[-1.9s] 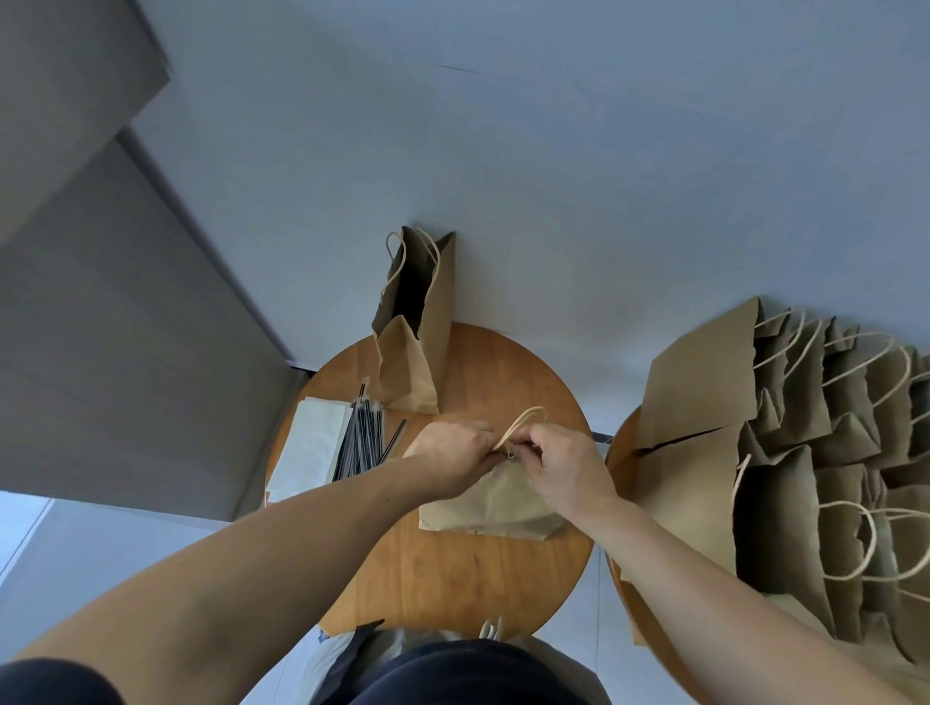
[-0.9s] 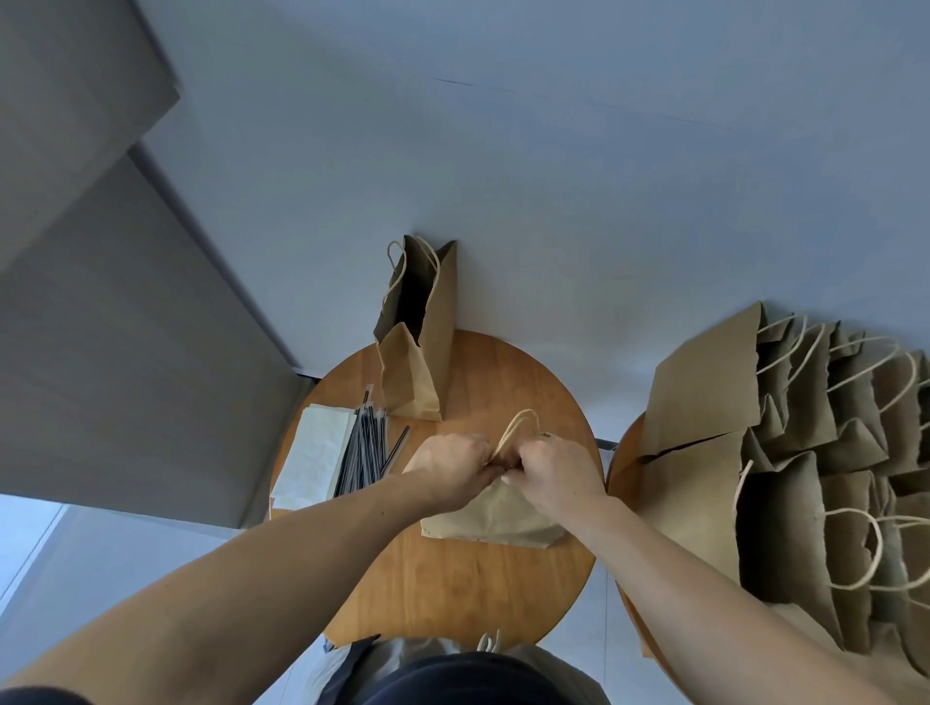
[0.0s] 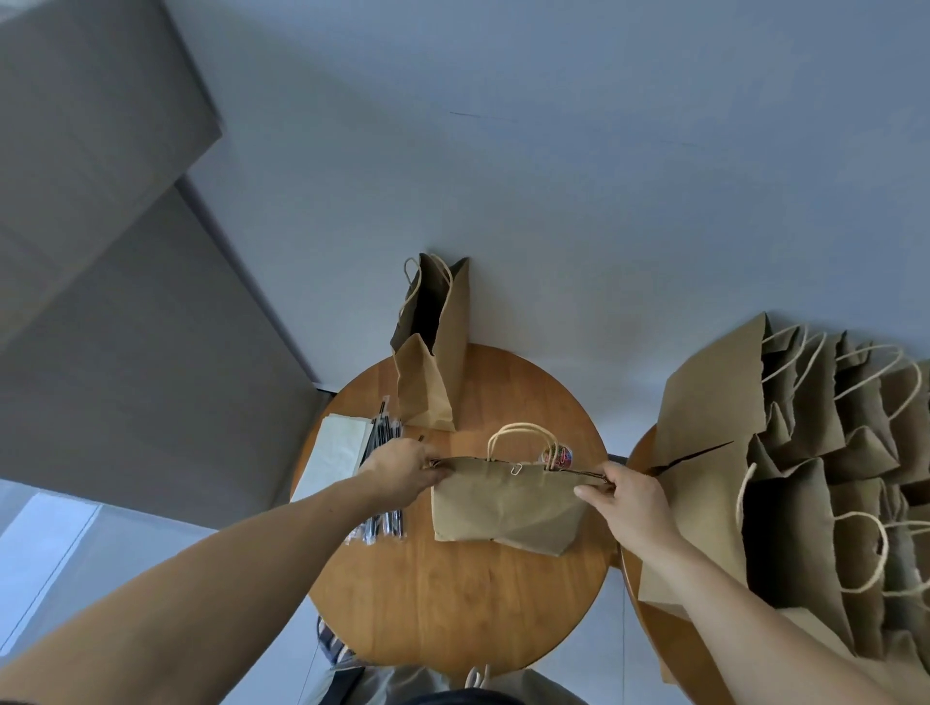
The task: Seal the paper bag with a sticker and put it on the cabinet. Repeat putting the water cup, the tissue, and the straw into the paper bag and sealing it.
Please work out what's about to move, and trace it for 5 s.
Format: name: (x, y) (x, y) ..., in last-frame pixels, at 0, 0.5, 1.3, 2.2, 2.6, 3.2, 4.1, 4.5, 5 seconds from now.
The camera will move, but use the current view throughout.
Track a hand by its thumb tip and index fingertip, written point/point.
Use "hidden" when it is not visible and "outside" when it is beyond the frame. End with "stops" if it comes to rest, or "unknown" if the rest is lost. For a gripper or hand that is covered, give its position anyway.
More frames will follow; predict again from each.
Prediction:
brown paper bag with handles: (509, 503) (469, 436) outside outside outside outside outside stops
white paper clip: (517, 468) (460, 380) hidden hidden outside outside hidden hidden hidden
left hand: (448, 467)/(452, 468) (373, 391)/(377, 402) unknown
right hand: (575, 487)/(583, 486) (551, 396)/(553, 395) unknown

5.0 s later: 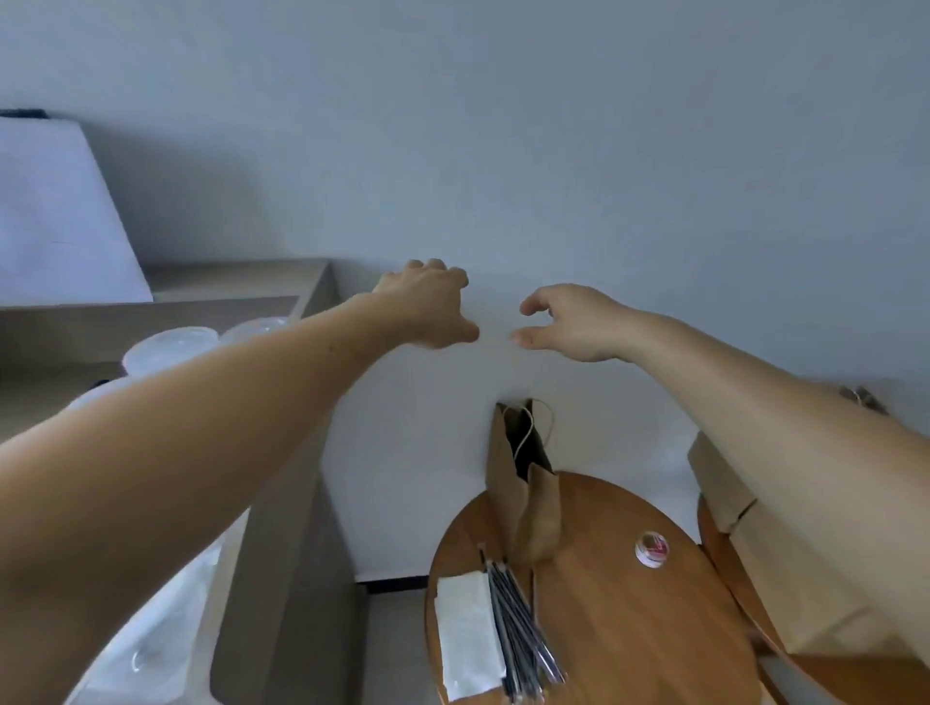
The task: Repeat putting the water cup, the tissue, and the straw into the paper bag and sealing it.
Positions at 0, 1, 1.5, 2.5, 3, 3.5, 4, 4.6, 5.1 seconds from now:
brown paper bag with handles: (523, 483) (536, 464) (587, 456) (668, 558) stops
left hand: (475, 327)/(462, 274) (513, 477)/(486, 463) (574, 465)/(547, 474) (637, 619)/(590, 552) (563, 472)/(529, 435) (400, 325)/(359, 282) (14, 423)/outside outside outside
right hand: (509, 334)/(522, 307) (541, 457)/(560, 473) (614, 463)/(620, 473) (692, 589)/(676, 567) (627, 461)/(608, 436) (462, 331)/(448, 300) (154, 409)/(128, 367) outside outside

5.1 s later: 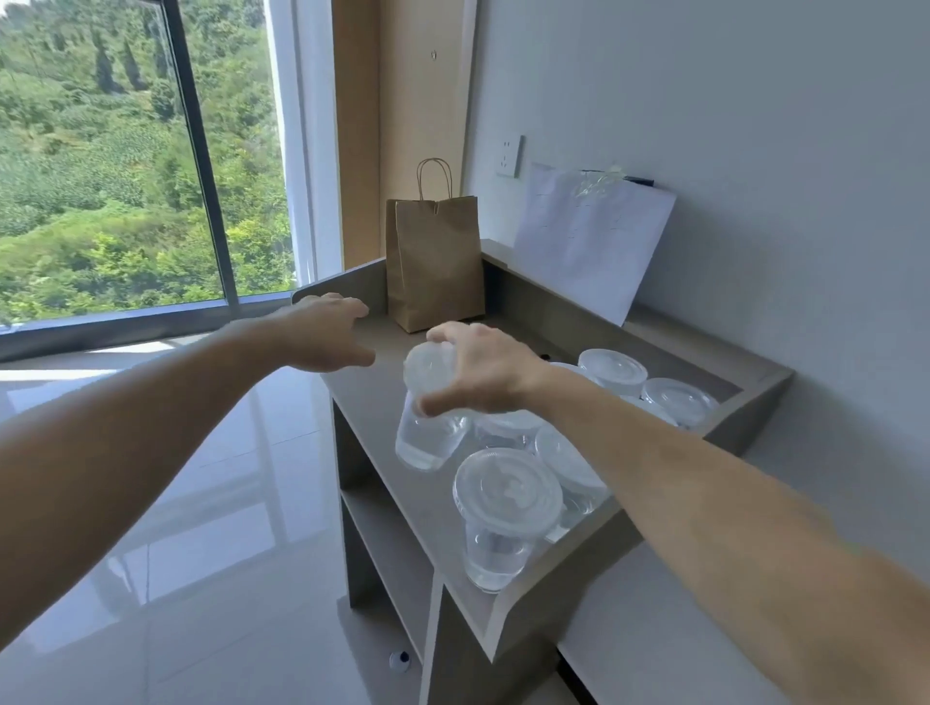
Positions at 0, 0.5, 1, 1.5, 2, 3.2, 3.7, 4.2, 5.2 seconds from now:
clear lidded water cup: (433, 407) (788, 405) outside outside outside outside outside outside outside
left hand: (370, 354)/(363, 308) (615, 354)/(607, 304) outside outside outside outside outside outside outside
right hand: (412, 408)/(427, 335) (757, 390)/(798, 294) outside outside outside outside outside outside outside

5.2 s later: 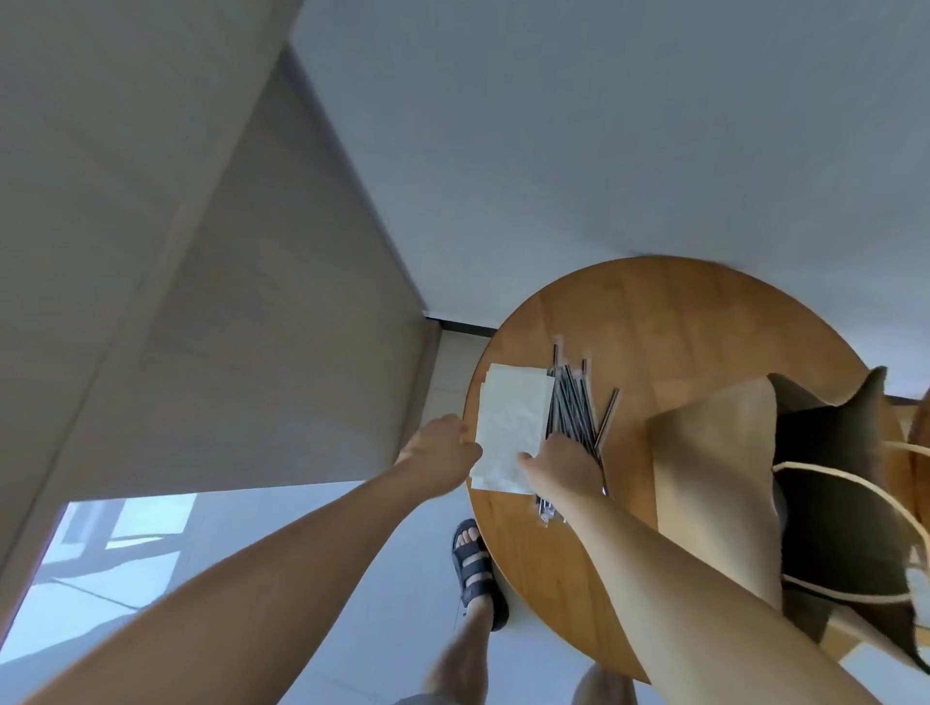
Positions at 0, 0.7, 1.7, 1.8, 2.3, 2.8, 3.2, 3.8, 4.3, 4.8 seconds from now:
brown paper bag with handles: (777, 516) (777, 516) (777, 516) (777, 516) (777, 516) (777, 516) (777, 516) (795, 536) (817, 554) (835, 535)
white tissue: (513, 427) (518, 437) (519, 468) (525, 453) (632, 405) (767, 398) outside outside (844, 375) (751, 455)
wrapped black straw: hidden hidden (602, 412) (606, 403) (656, 408) (831, 461) outside outside (874, 372) (750, 479)
left hand: (472, 444)/(464, 433) (492, 428)/(490, 441) (508, 457)/(517, 450) (513, 446)/(524, 437) (648, 394)/(656, 379) (837, 403)/(815, 365) outside (865, 573)/(818, 408) (790, 485)/(759, 488) (738, 484)/(765, 491)
right hand: (526, 453)/(545, 473) (531, 456)/(534, 442) (601, 457)/(604, 450) (598, 452)/(594, 447) (645, 497)/(639, 495) (833, 456)/(865, 397) outside outside (855, 409)/(862, 413) (758, 496)/(759, 491)

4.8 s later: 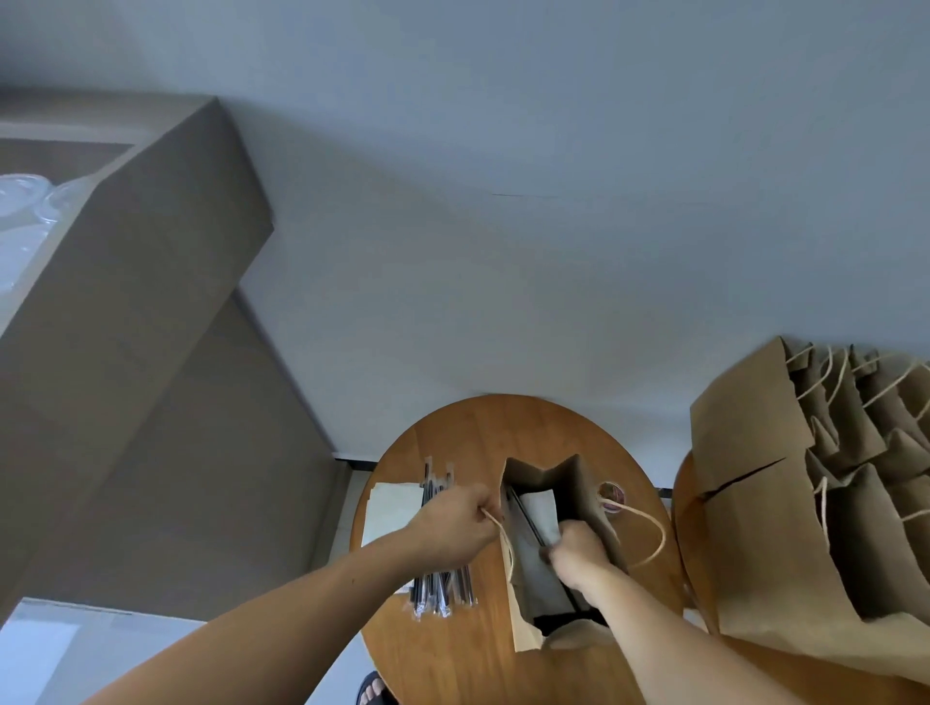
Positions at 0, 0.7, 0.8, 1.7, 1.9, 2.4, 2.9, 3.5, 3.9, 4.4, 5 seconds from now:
brown paper bag with handles: (559, 552) (555, 561) (558, 565) (551, 550) (559, 554) (588, 588) (599, 569) (609, 554) (612, 553) (614, 558) (606, 562)
wrapped black straw: (535, 535) (551, 555) (554, 559) hidden hidden hidden hidden hidden hidden hidden hidden
left hand: (491, 520)/(502, 521) (508, 515)/(509, 482) (497, 525)/(496, 484) (576, 577)/(547, 582) (550, 560)/(541, 576) (565, 559)/(567, 564) (569, 535)/(568, 541) (569, 526)/(578, 531) (572, 522)/(580, 526) (572, 530)/(579, 533) (576, 530)/(572, 538)
right hand: (544, 548)/(544, 545) (536, 497)/(536, 489) (559, 456)/(551, 441) (582, 600)/(550, 569) (577, 593)/(551, 570) (624, 549)/(626, 548) (628, 546)/(626, 552) (611, 495)/(621, 502) (613, 492)/(618, 501) (614, 493)/(610, 489) (635, 449)/(634, 448)

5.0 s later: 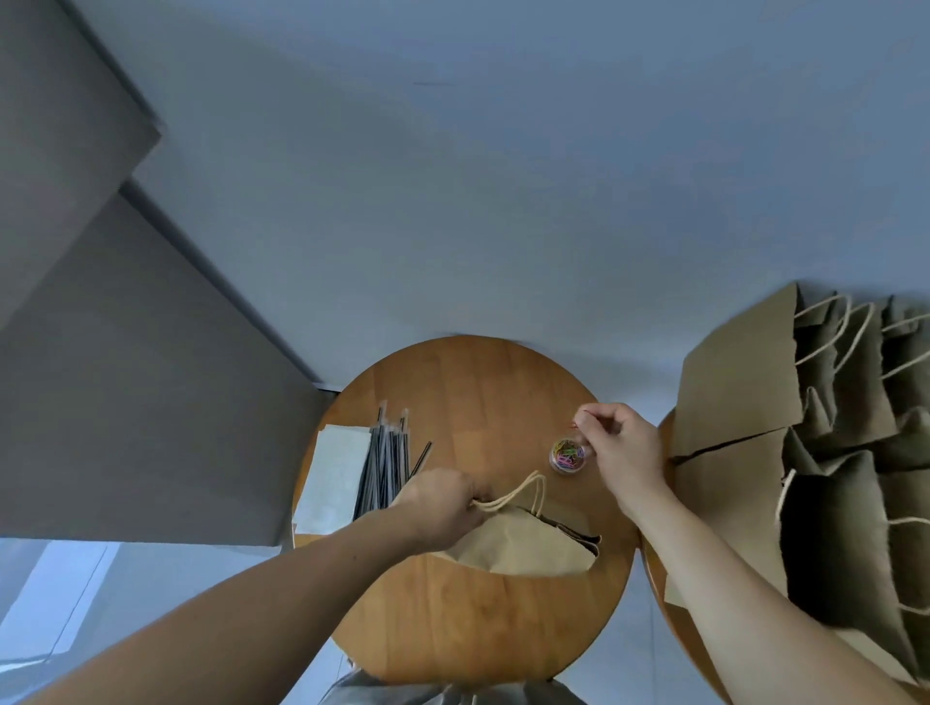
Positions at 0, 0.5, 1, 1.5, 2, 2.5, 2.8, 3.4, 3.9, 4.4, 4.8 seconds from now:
brown paper bag with handles: (520, 538) (526, 545) (528, 535) (529, 536) (528, 537) (525, 541) (513, 545) (487, 553) stops
small colored paper clip: hidden hidden hidden hidden hidden (566, 442) (567, 447) (520, 506) (526, 500) hidden hidden
right hand: (578, 415)/(577, 413) (593, 433)/(589, 433) (562, 450)/(567, 445) (574, 442)/(569, 439) (572, 448)/(569, 444) (566, 441)/(566, 440) (561, 454)/(567, 444) (514, 515)/(515, 512) (520, 499)/(514, 495) (514, 494)/(512, 488) (508, 499)/(511, 497)

